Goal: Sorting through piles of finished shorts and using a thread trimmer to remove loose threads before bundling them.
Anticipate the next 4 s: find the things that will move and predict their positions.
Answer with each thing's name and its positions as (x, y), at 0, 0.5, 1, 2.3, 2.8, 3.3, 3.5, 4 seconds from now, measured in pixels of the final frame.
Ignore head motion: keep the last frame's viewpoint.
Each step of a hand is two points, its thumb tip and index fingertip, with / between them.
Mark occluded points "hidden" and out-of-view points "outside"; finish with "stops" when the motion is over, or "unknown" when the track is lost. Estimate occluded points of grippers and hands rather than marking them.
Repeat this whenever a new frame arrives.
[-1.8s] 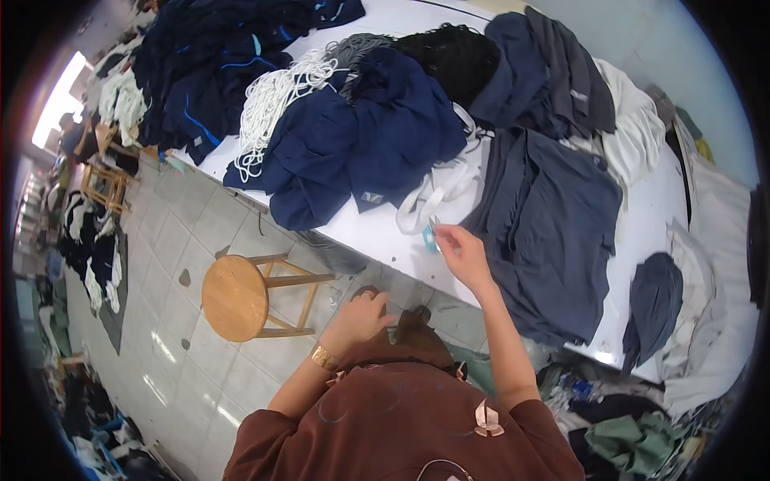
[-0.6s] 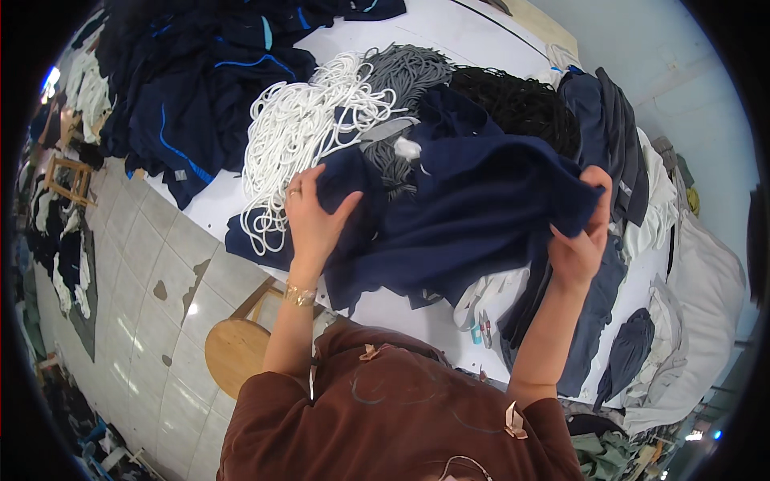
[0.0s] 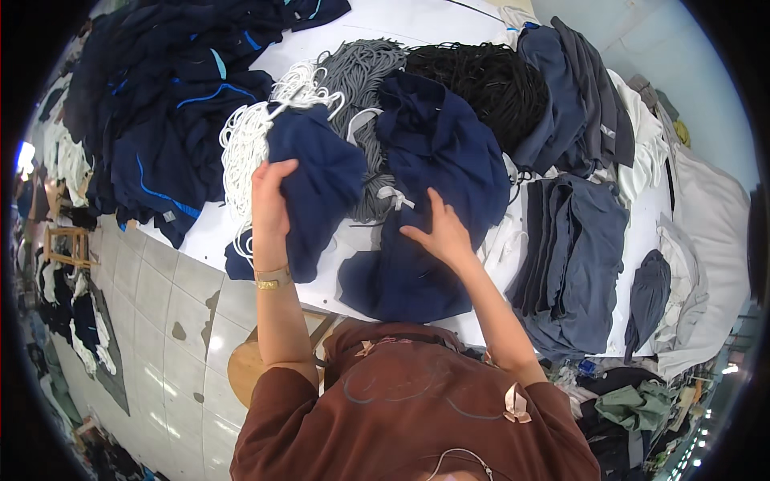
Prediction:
navy fabric bundle with white tie: (407, 271) (436, 250) (520, 288) (529, 98) (541, 115) (569, 159) stops
navy fabric bundle with white tie: (315, 186) (385, 223) (472, 272) (494, 68) hidden hidden hidden hidden
navy shorts: (443, 144) (443, 144) (443, 144) (443, 144) (476, 165) (598, 245) (520, 270) (380, 283)
left hand: (280, 158)/(295, 157) (375, 222)/(384, 202) (417, 334)/(415, 196) (366, 278)/(361, 252) (343, 202)/(335, 189) (505, 350)/(521, 235) (469, 306)/(478, 269) (301, 243)/(293, 220)
right hand: (411, 224)/(431, 198) (466, 238)/(468, 186) (574, 269)/(568, 218) (465, 68)/(479, 36) (551, 77)/(560, 70) (699, 167)/(704, 166) (632, 329)/(636, 320) (434, 257)/(435, 255)

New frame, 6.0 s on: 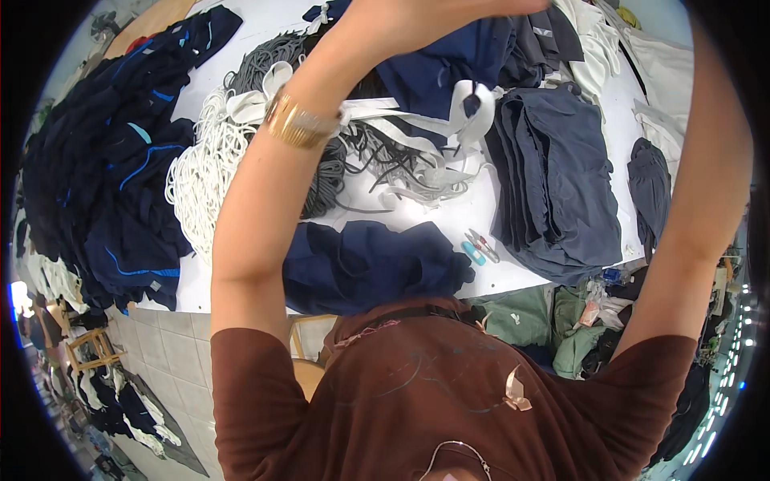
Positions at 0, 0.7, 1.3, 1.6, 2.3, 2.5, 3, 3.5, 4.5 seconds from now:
navy shorts: (373, 265) (373, 265) (373, 265) (373, 265) (375, 270) (366, 267) (371, 266) (400, 211) (431, 211)
tangle of white strips and cords: (409, 150) (396, 147) (374, 150) (374, 150) (402, 122) (389, 130) stops
left hand: outside (304, 82)/(300, 91) (313, 197)/(320, 194) (306, 220)/(306, 216) (313, 255)/(286, 232) (302, 263)/(272, 239) (288, 252)/(278, 236) (332, 280)/(321, 246) (547, 313)/(541, 297)

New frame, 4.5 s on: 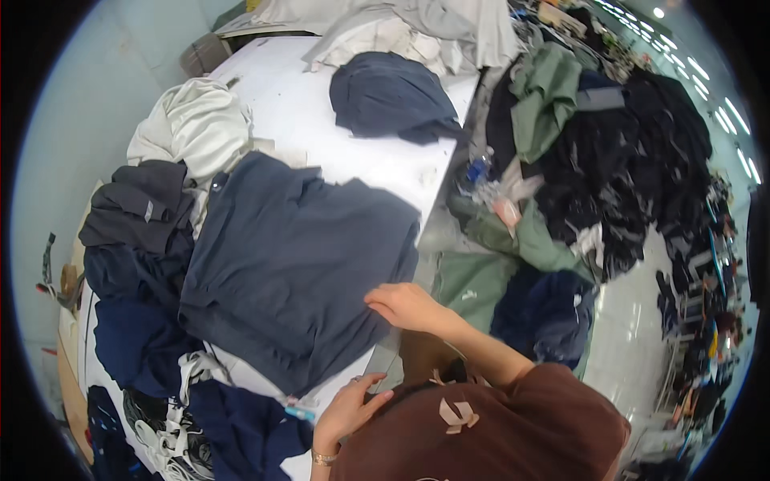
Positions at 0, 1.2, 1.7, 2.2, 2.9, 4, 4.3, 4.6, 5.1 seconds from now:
slate grey drawstring shorts: (391, 96) (393, 91) (393, 18) (353, 49) (330, 188) (316, 188) (320, 169) (317, 181) (320, 185)
left hand: (389, 391)/(381, 374) (396, 230)/(379, 228) (343, 81)/(302, 71) (250, 154)/(243, 109) (368, 257)/(355, 252) (336, 254)/(305, 217) (331, 246)/(302, 212) (324, 245)/(300, 209) (318, 249)/(316, 230)
right hand: (373, 305)/(370, 299) (357, 113)/(353, 102) outside unknown

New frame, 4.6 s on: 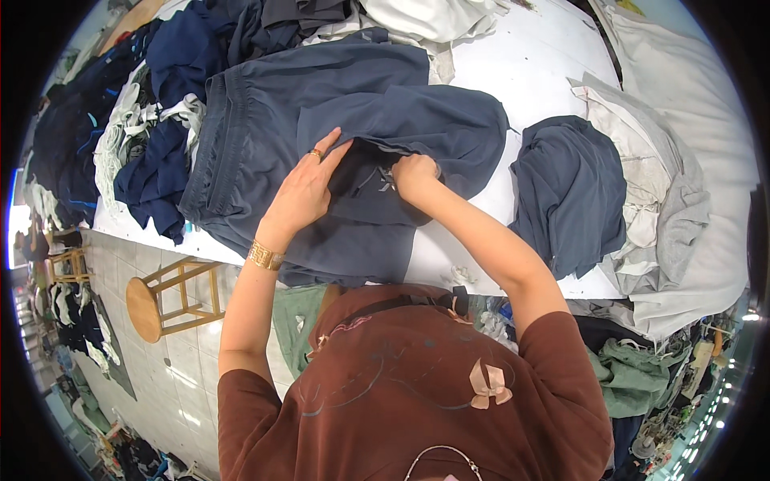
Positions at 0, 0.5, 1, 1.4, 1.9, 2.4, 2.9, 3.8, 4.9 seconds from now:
slate grey drawstring shorts: (407, 142) (402, 147) (393, 107) (409, 10) (543, 58) (305, 155) (299, 166) (277, 153) (277, 153)
slate grey drawstring shorts: (568, 195) (568, 195) (568, 195) (568, 195) (568, 195) (568, 195) (568, 195) (568, 195) (476, 114)
left hand: (320, 184)/(347, 142) (314, 180)/(336, 167) (308, 131)/(306, 115) outside (457, 230)/(416, 214) (249, 197)/(223, 183) (246, 203)/(229, 201) (171, 197)/(150, 191) (403, 87)/(420, 67)
right hand: (404, 183)/(404, 178) (443, 229)/(429, 206) (506, 80)/(510, 72) outside unknown

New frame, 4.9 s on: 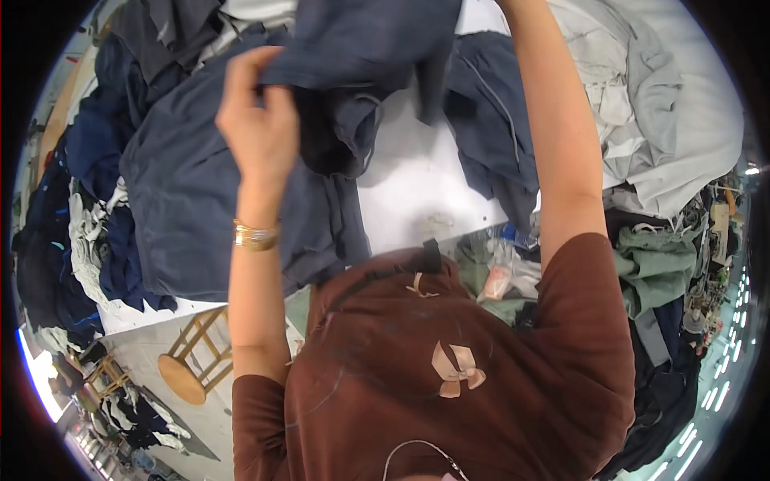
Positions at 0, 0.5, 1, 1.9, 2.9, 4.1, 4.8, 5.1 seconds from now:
red thread snips: (173, 285) (173, 285) (173, 285) (232, 219) (340, 151) (397, 128) (258, 175) (277, 194)
slate grey drawstring shorts: (361, 66) (346, 108) (332, 122) (332, 122) (337, 101) (292, 118) (287, 117) (299, 116)
left hand: (270, 83)/(275, 56) (185, 256)/(174, 256) (187, 281)/(187, 286) (235, 275)/(223, 268) (279, 135)/(293, 152) (218, 146)/(210, 145) (281, 207)/(276, 203) (292, 203)/(287, 190)
right hand: outside (398, 111)/(387, 92) (177, 212)/(169, 202) (208, 235)/(203, 236) (327, 163)/(341, 157) (382, 137)/(395, 133) (259, 179)/(261, 170) (285, 190)/(285, 186)

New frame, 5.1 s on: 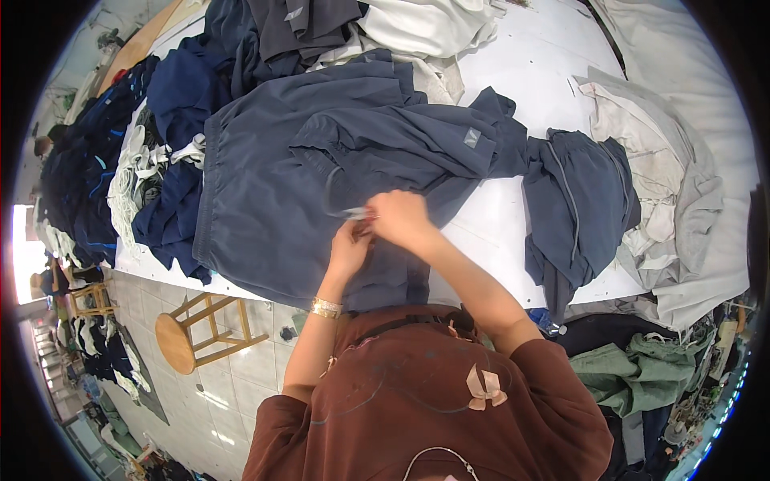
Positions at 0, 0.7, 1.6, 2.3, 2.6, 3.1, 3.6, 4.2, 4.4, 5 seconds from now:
red thread snips: (360, 214) (482, 177) (668, 21) hidden outside (216, 88) (593, 204) (452, 224) (496, 161) (637, 132)
slate grey drawstring shorts: (403, 150) (412, 152) (461, 34) (618, 49) (430, 128) (311, 195) (309, 181) stops
slate grey drawstring shorts: (580, 207) (580, 207) (580, 207) (580, 207) (580, 207) (580, 207) (575, 198) (461, 219) (454, 219) (487, 181)
left hand: (369, 227)/(368, 213) (390, 214)/(374, 200) outside (492, 290)/(551, 263) (315, 227)/(285, 192) (221, 249)/(200, 242) (216, 242)/(193, 239) (277, 214)/(259, 201) (268, 226)/(253, 216) (420, 180)/(399, 133)
right hand: (372, 215)/(372, 211) (471, 191)/(469, 162) (642, 15)/(635, 9) unknown

